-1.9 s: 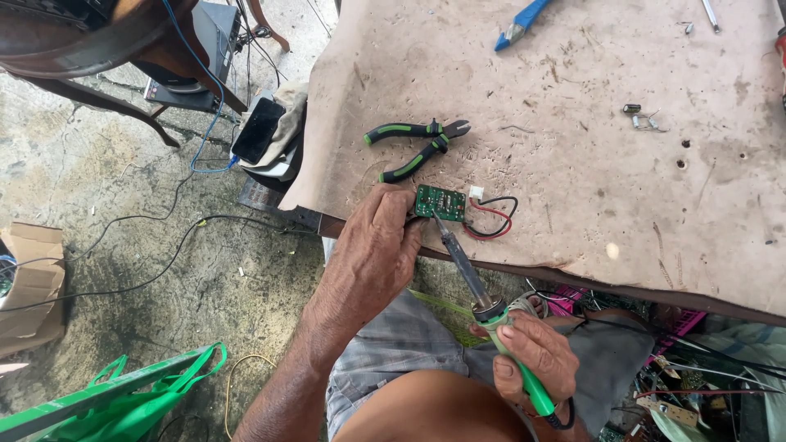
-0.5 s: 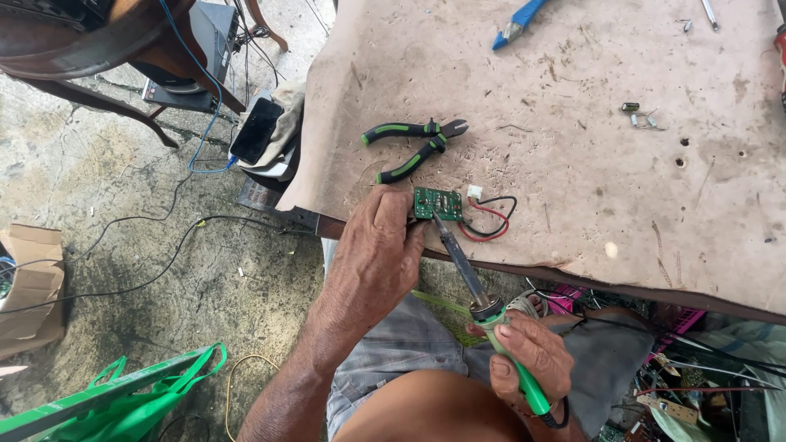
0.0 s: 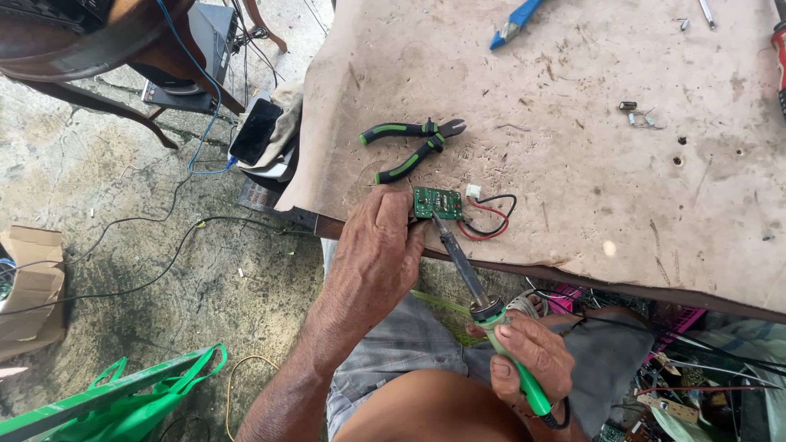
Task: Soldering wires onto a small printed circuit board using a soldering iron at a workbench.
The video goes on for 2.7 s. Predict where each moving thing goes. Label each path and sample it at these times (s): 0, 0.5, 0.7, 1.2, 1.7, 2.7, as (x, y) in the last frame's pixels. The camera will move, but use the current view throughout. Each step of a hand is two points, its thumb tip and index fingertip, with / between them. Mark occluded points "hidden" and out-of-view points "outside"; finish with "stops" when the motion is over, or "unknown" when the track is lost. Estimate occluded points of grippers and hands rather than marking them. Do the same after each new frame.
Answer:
green-handled soldering iron: (488, 312) (496, 310) (540, 287) (544, 246) (759, 323) outside
small black cylindrical capacitor: hidden hidden hidden (393, 240) (496, 219) hidden
left hand: (420, 227)/(409, 215) (420, 223)/(411, 218) (420, 224)/(409, 218) (388, 244)/(387, 239) (488, 234)/(487, 218) (640, 95)/(612, 86)
right hand: (499, 358)/(506, 331) (509, 356)/(517, 330) (529, 329)/(528, 306) (521, 301)/(547, 279) (733, 362)/(759, 359) outside

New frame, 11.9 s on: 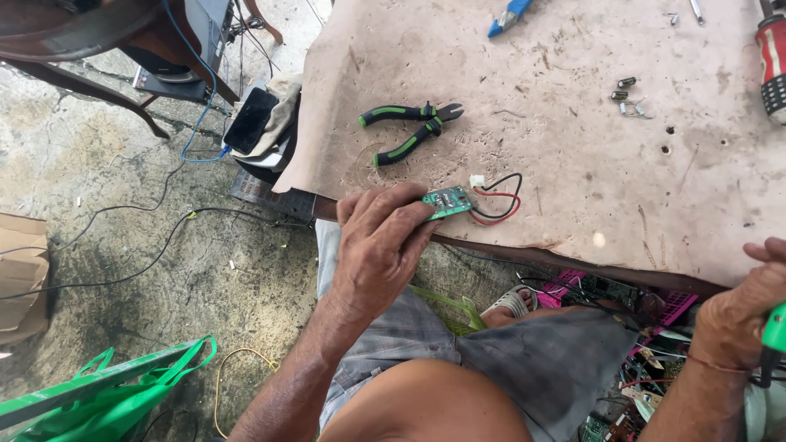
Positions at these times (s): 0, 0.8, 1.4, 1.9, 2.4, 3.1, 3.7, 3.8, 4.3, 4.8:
green-handled soldering iron: (776, 327) (558, 347) (498, 338) (489, 347) (488, 336) (469, 338) (459, 338) (456, 338) stops
small green circuit board with red and black wires: (445, 203) (418, 212) (386, 228) (392, 236) (391, 231) (387, 234) stops
left hand: (439, 219)/(433, 211) (418, 229)/(410, 205) (390, 243)/(377, 216) (391, 250)/(384, 217) (392, 245)/(377, 229) (384, 248)/(369, 229) (384, 250)/(361, 235) stops
right hand: (774, 277)/(772, 250) (583, 386)/(573, 346) (514, 388)/(516, 355) (506, 392)/(506, 368) (506, 385)/(512, 354) (483, 384)/(489, 355) (467, 384)/(468, 357) (464, 386)/(462, 359) (457, 382)/(454, 363) (457, 380)/(454, 362)

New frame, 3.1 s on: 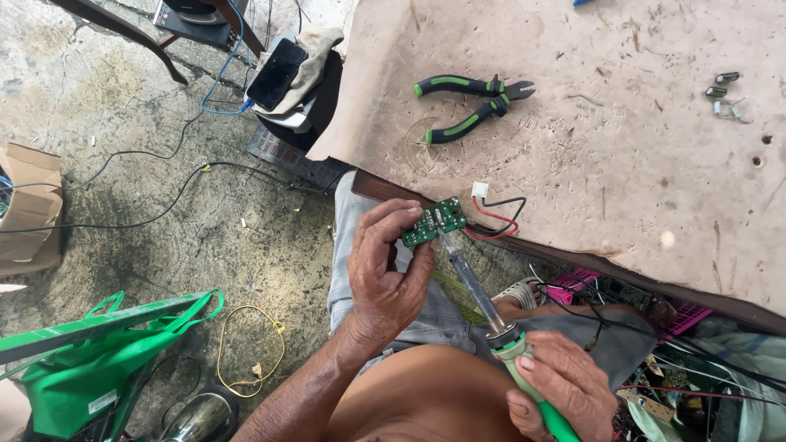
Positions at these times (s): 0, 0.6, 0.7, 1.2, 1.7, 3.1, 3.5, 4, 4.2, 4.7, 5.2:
green-handled soldering iron: (505, 340) (499, 341) (497, 342) (491, 340) (492, 342) (494, 336) (521, 337) (504, 331) (502, 329) (500, 329) (507, 317)
small green circuit board with red and black wires: (434, 221) (432, 220) (431, 221) (430, 219) (432, 221) (432, 221) (455, 202) (445, 201) stops
left hand: (428, 235)/(415, 213) (426, 237)/(406, 219) (426, 237)/(407, 218) (423, 235)/(409, 215) (424, 235)/(408, 213) (426, 236)/(409, 214) (447, 216)/(444, 196) (434, 219)/(433, 194) stops
right hand: (516, 391)/(525, 360) (504, 392)/(508, 363) (503, 394)/(503, 366) (494, 389)/(494, 369) (494, 386)/(494, 368) (486, 378)/(490, 367) (513, 386)/(522, 364) (506, 382)/(512, 357) (501, 379)/(508, 354) (499, 378)/(505, 353) (516, 366)/(523, 338)

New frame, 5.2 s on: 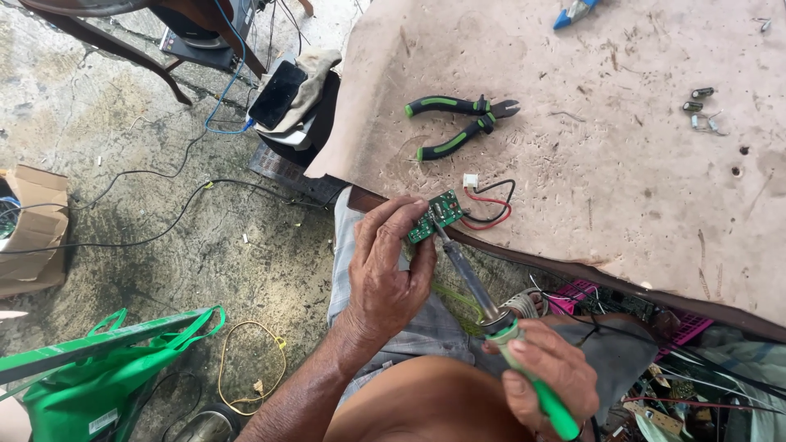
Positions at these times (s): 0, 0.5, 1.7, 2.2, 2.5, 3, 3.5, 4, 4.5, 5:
green-handled soldering iron: (500, 327) (514, 312) (500, 331) (505, 328) (507, 328) (512, 325) (522, 322) (537, 308) (517, 327) (507, 334)
right hand: (510, 375)/(516, 347) (536, 352)/(535, 320) (497, 381)/(510, 353) (511, 378)/(525, 350) (516, 379)/(529, 350) (530, 375)/(535, 345) (549, 371)/(548, 335) (574, 342)/(560, 310) (525, 377)/(528, 347) (510, 381)/(511, 354)

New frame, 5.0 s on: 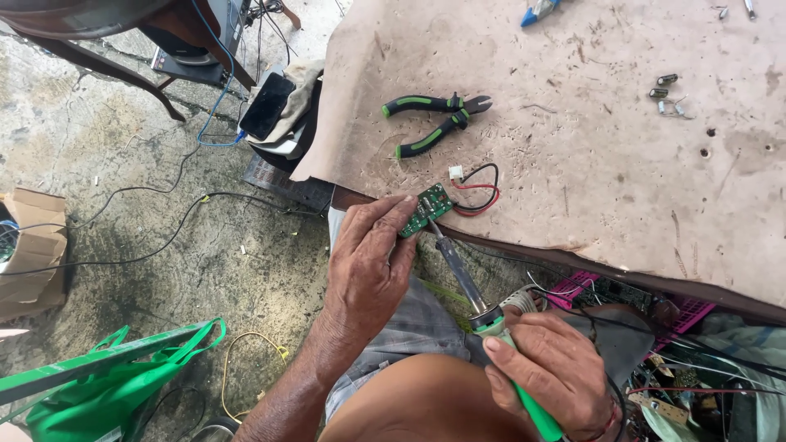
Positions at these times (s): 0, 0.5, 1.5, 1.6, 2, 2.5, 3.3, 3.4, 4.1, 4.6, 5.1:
green-handled soldering iron: (488, 320) (486, 319) (602, 291) (583, 248) (576, 238) (618, 212) (560, 361) (542, 354) (522, 317) stops
small green circuit board with red and black wires: (425, 210) (426, 209) (446, 219) (480, 245) (499, 253) (500, 252) (418, 219) (422, 217) stops
left hand: (418, 229)/(412, 199) (420, 229)/(412, 198) (436, 236)/(437, 208) (469, 256)/(473, 230) (506, 287)/(493, 211) (491, 275)/(485, 199) (423, 239)/(414, 197) (425, 236)/(417, 195) (418, 225)/(417, 198) stops
right hand: (492, 366)/(491, 339) (489, 361)/(488, 338) (601, 335)/(554, 294) (522, 297)/(562, 290) (532, 267)/(568, 272) (568, 266)/(636, 250) (577, 402)/(557, 355) (564, 390)/(554, 343) (558, 353)/(540, 326) (552, 356)/(534, 329) (560, 355)/(541, 327)

